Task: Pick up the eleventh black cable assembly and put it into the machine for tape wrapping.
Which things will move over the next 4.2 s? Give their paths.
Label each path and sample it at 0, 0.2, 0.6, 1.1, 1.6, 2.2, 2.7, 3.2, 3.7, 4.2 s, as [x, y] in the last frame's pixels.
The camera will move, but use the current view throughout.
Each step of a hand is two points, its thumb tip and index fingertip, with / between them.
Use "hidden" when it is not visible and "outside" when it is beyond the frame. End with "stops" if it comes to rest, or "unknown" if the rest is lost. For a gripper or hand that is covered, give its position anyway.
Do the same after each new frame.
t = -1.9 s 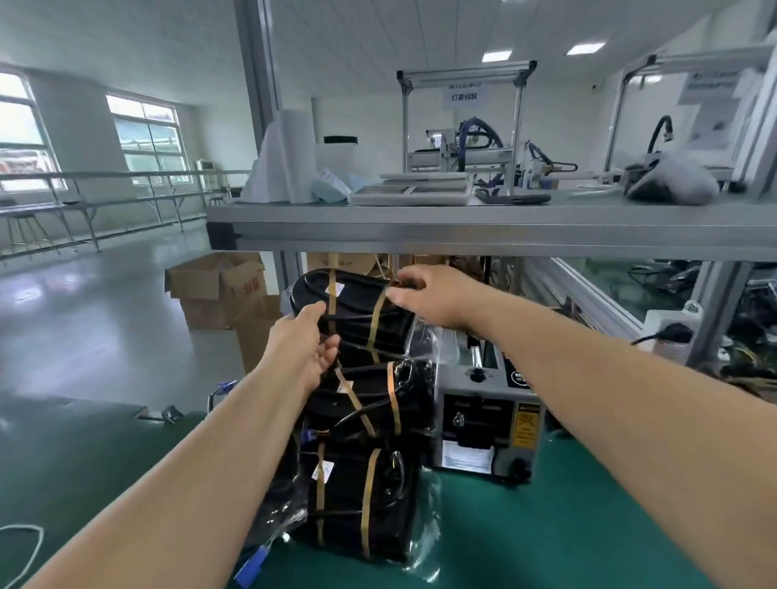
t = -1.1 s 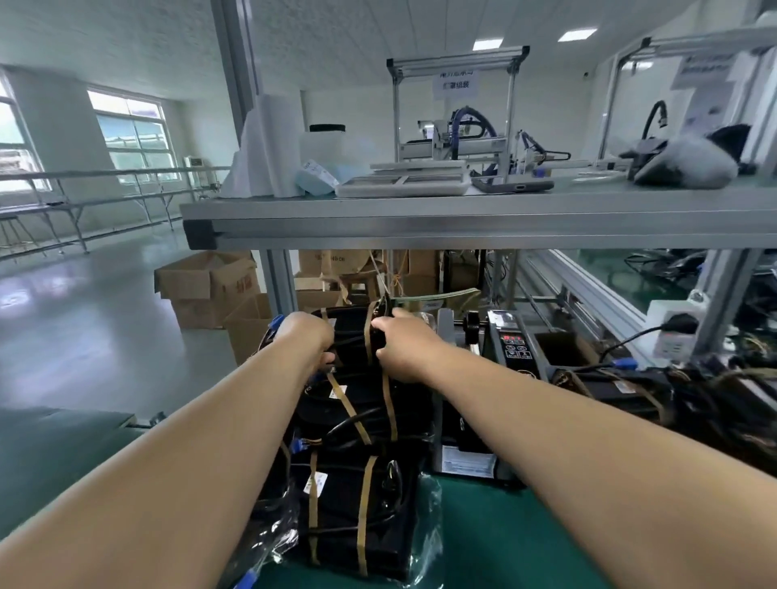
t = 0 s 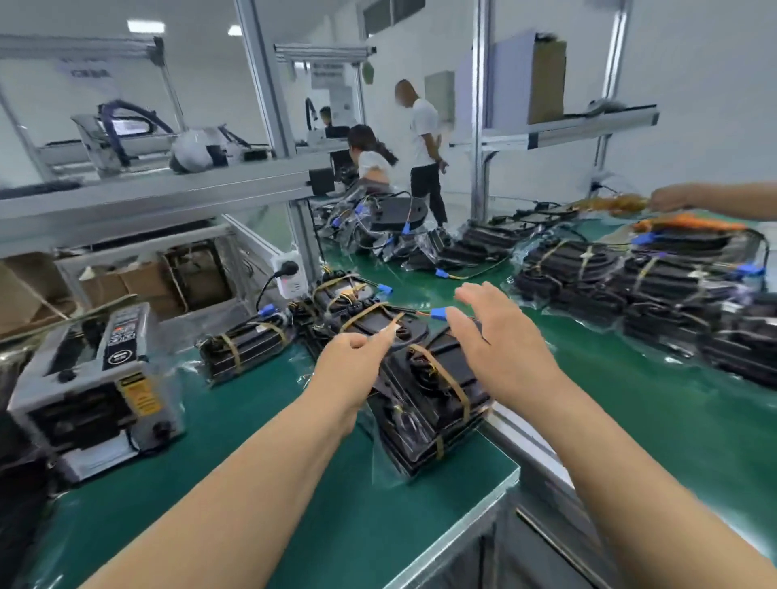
black cable assembly with tan bands and blue connector: [439, 374] [453, 359] [461, 361] [292, 436] [115, 506] [92, 536] [85, 544] [159, 490] [166, 479] [158, 475]
left hand: [391, 321]/[378, 349] [419, 320]/[393, 344] [428, 346]/[410, 356] [240, 448]/[242, 445] [45, 554]/[77, 541] [6, 493]/outside [90, 416]/[91, 414] [34, 423]/[50, 426] [90, 410]/[90, 415] [74, 402]/[63, 411]
right hand: [449, 310]/[454, 288] [433, 349]/[442, 327] [443, 362]/[444, 331] [276, 454]/[279, 400] [54, 477]/[161, 372] [73, 552]/[75, 459] [63, 580]/[61, 477] [115, 497]/[140, 415] [125, 485]/[148, 409] [104, 498]/[137, 414]

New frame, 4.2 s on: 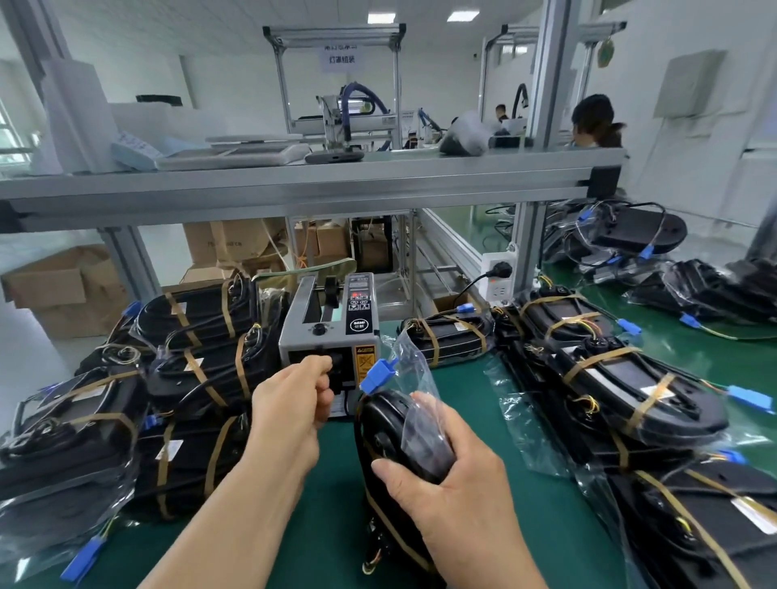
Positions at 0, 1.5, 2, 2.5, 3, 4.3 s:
black cable assembly with tan bands and blue connector: [404, 479] [388, 487] [386, 488] [384, 490] stops
left hand: [329, 360]/[324, 368] [373, 397]/[371, 415] [375, 400]/[369, 422] [377, 401]/[370, 425] [377, 403]/[368, 421] [377, 403]/[370, 418]
right hand: [363, 485]/[397, 405] [363, 483]/[382, 403] [359, 488]/[379, 410] [358, 490]/[378, 409] [357, 493]/[371, 413] [353, 494]/[372, 408]

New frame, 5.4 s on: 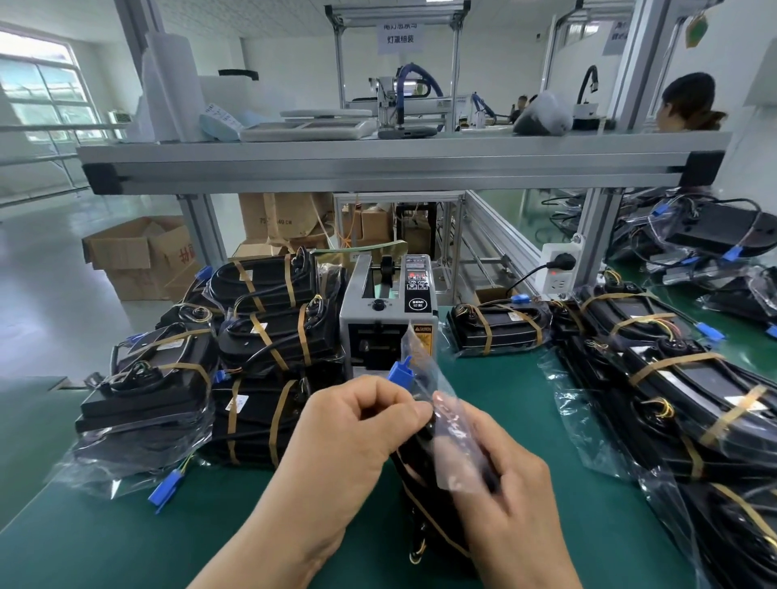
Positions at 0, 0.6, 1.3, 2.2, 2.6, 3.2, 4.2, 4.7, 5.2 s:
black cable assembly with tan bands and blue connector: [438, 479] [435, 484] [433, 486] [434, 481] [421, 425] [442, 467] [448, 458] [453, 460] [453, 463]
left hand: [431, 406]/[422, 426] [427, 412]/[407, 433] [418, 421]/[409, 435] [427, 415]/[405, 397] [453, 433]/[422, 386] outside [374, 344]/[376, 346] [434, 419]/[426, 435] [462, 458]/[442, 470]
right hand: [433, 451]/[424, 397] [490, 427]/[425, 402] [490, 427]/[427, 402] [492, 428]/[429, 399] [457, 431]/[436, 376] [461, 539]/[472, 444] [450, 549]/[463, 463] [463, 528]/[475, 444] [465, 522]/[469, 445]

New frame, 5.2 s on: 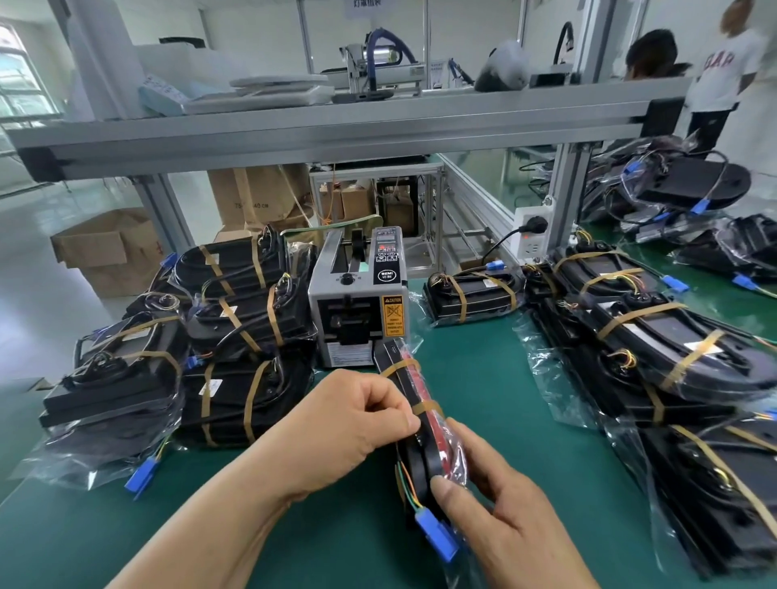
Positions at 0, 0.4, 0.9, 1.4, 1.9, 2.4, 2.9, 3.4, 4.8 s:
left hand: [426, 419]/[409, 432] [429, 420]/[416, 431] [435, 424]/[416, 427] [441, 427]/[413, 409] [436, 451]/[409, 413] [356, 320]/[363, 331] [352, 313]/[352, 316] [391, 341]/[381, 348] [403, 350]/[399, 349]
right hand: [433, 479]/[436, 406] [437, 478]/[438, 407] [436, 477]/[439, 404] [434, 482]/[436, 410] [432, 439]/[432, 395] [388, 369]/[415, 338] [385, 370]/[398, 351] [386, 375]/[397, 377] [383, 374]/[395, 380]

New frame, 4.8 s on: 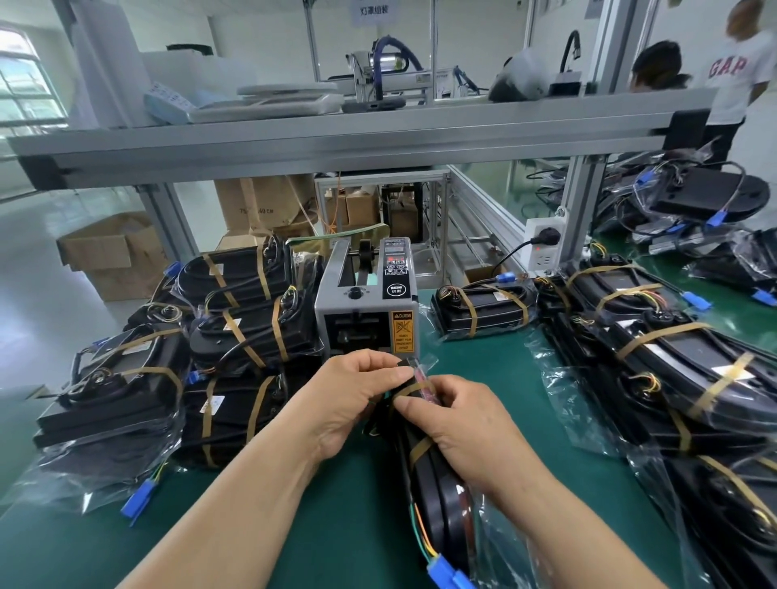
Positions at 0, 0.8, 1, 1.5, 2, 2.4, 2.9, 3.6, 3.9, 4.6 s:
black cable assembly with tan bands and blue connector: [431, 459] [446, 479] [443, 447] [453, 447] [446, 454] [437, 465] [436, 465] [433, 470] [421, 469] [433, 474]
left hand: [413, 371]/[409, 369] [408, 361]/[431, 359] [342, 346]/[348, 351] [361, 328]/[355, 333] [363, 326]/[358, 341] [425, 390]/[415, 409] [428, 392]/[418, 407] [434, 401]/[417, 409] [417, 380]/[401, 386] [422, 401]/[406, 402]
right hand: [393, 397]/[405, 403] [398, 416]/[411, 369] [415, 419]/[445, 345] [431, 469]/[456, 368] [506, 406]/[447, 371] [514, 413]/[447, 373] [516, 418]/[447, 378] [506, 420]/[441, 379] [500, 424]/[431, 385] [508, 429]/[441, 392]

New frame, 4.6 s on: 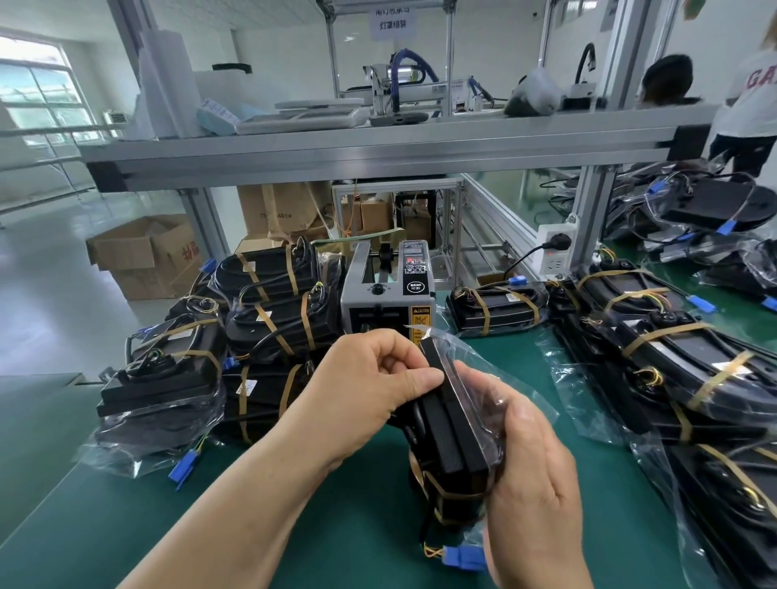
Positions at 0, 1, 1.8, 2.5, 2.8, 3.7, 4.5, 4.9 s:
left hand: [442, 378]/[428, 378] [485, 483]/[456, 454] [465, 515]/[436, 505] unknown
right hand: [518, 398]/[459, 367] [497, 403]/[466, 363] [459, 454]/[466, 409] unknown

